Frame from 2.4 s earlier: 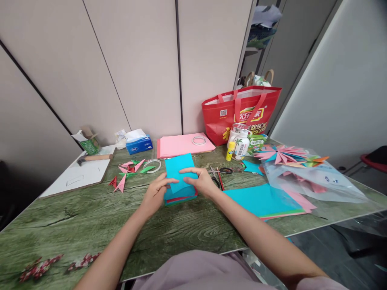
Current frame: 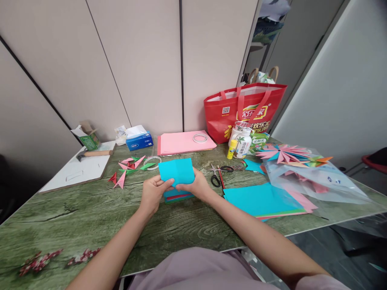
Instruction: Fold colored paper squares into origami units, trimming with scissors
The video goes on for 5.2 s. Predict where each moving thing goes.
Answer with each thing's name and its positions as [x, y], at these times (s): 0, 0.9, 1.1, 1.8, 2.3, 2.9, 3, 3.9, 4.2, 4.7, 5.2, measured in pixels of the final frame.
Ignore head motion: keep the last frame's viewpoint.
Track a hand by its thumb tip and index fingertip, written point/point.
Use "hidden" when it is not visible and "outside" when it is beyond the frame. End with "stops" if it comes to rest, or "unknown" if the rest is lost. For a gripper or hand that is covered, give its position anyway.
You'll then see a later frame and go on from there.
blue paper square: [177, 172] [176, 174] [176, 174] [173, 172] [175, 171] [180, 165] [181, 164] [177, 168] [172, 165] [176, 167] [179, 165]
left hand: [175, 180]/[174, 176] [176, 182]/[174, 177] [176, 183]/[174, 178] [174, 180]/[170, 176] [177, 185]/[169, 174] [175, 181]/[164, 163] [179, 183]/[174, 167] [174, 180]/[175, 173] [169, 176]/[169, 166] [171, 180]/[173, 169] [176, 183]/[177, 171]
right hand: [177, 188]/[179, 172] [178, 186]/[180, 170] [177, 186]/[180, 171] [178, 187]/[178, 172] [179, 185]/[180, 173] [182, 180]/[184, 170] [181, 179]/[184, 172] [178, 180]/[178, 174] [186, 171]/[188, 161] [177, 188]/[175, 179] [179, 178]/[183, 175]

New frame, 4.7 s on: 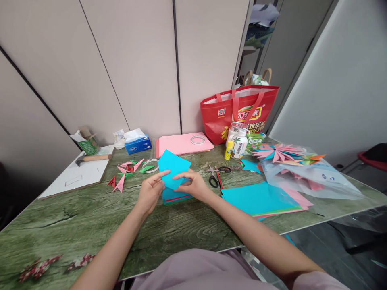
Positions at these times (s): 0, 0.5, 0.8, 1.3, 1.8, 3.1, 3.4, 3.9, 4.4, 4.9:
right hand: [175, 190]/[173, 181] [177, 179]/[181, 177] [177, 180]/[181, 176] [178, 179]/[181, 176] [178, 179]/[179, 178] [188, 176]/[183, 169] [182, 176]/[179, 173] [180, 179]/[176, 177] [176, 191]/[173, 185] [176, 182]/[181, 181]

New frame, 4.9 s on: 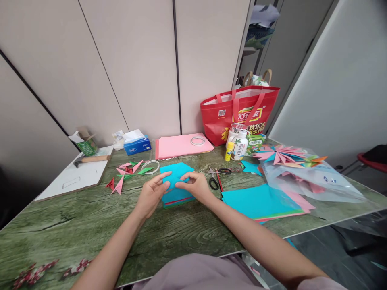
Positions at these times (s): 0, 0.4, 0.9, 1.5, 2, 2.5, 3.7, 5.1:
blue paper square: [175, 175] [174, 173] [174, 173] [175, 173] [175, 173] [175, 172] [174, 183] [169, 178]
right hand: [176, 185]/[181, 183] [176, 184]/[181, 185] [177, 184]/[184, 179] [177, 182]/[178, 181] [177, 182]/[178, 181] [175, 188]/[177, 180] [182, 178]/[181, 174] [173, 198]/[172, 188]

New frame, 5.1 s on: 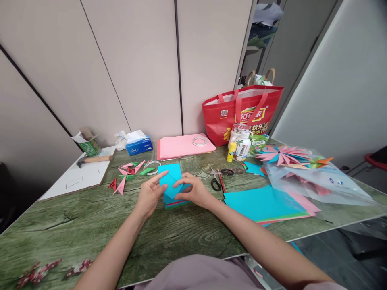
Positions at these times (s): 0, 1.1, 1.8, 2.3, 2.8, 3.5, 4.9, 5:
left hand: [171, 185]/[168, 171] [174, 187]/[172, 172] [175, 188]/[171, 170] [175, 188]/[174, 174] [175, 188]/[174, 177] [172, 185]/[170, 174] [171, 184]/[171, 179] [172, 183]/[171, 178]
right hand: [175, 199]/[174, 189] [178, 186]/[180, 183] [179, 184]/[180, 181] [179, 184]/[180, 181] [178, 187]/[180, 182] [182, 183]/[182, 178] [182, 183]/[179, 178] [182, 183]/[179, 177]

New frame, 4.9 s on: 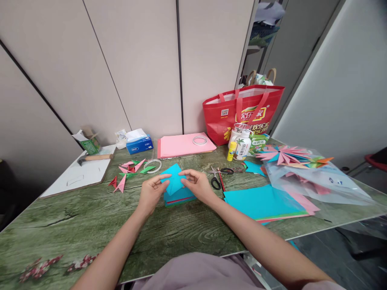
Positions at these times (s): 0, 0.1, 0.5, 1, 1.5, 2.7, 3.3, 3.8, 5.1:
blue paper square: [173, 179] [173, 179] [174, 180] [175, 184] [177, 185] [176, 183] [178, 186] [177, 182] [172, 177]
left hand: [171, 182]/[171, 177] [172, 182]/[171, 177] [170, 180]/[170, 174] [172, 182]/[170, 170] [172, 181]/[172, 175] [173, 182]/[168, 174] [180, 190]/[178, 181] [170, 179]/[171, 181] [169, 180]/[170, 171]
right hand: [182, 181]/[179, 176] [181, 181]/[179, 176] [182, 181]/[179, 176] [182, 181]/[179, 176] [182, 180]/[178, 176] [180, 184]/[178, 175] [181, 183]/[180, 174] [179, 182]/[182, 169] [184, 179]/[175, 175]

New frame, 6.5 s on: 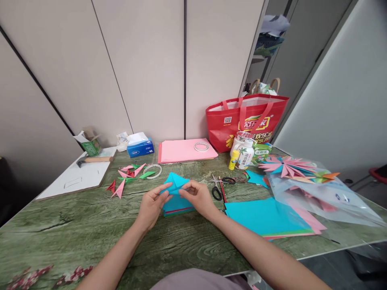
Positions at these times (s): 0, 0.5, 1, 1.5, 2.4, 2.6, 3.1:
blue paper square: [176, 184] [176, 187] [176, 187] [177, 187] [177, 188] [177, 188] [177, 195]
left hand: [171, 193]/[172, 184] [172, 194]/[175, 188] [175, 197]/[174, 187] [173, 196]/[174, 187] [173, 197]/[175, 188] [173, 197]/[174, 187] [174, 201]/[177, 192]
right hand: [179, 192]/[182, 192] [179, 196]/[181, 193] [179, 196]/[181, 193] [180, 195]/[181, 193] [181, 194]/[182, 193] [181, 195]/[182, 193] [180, 200]/[182, 196]

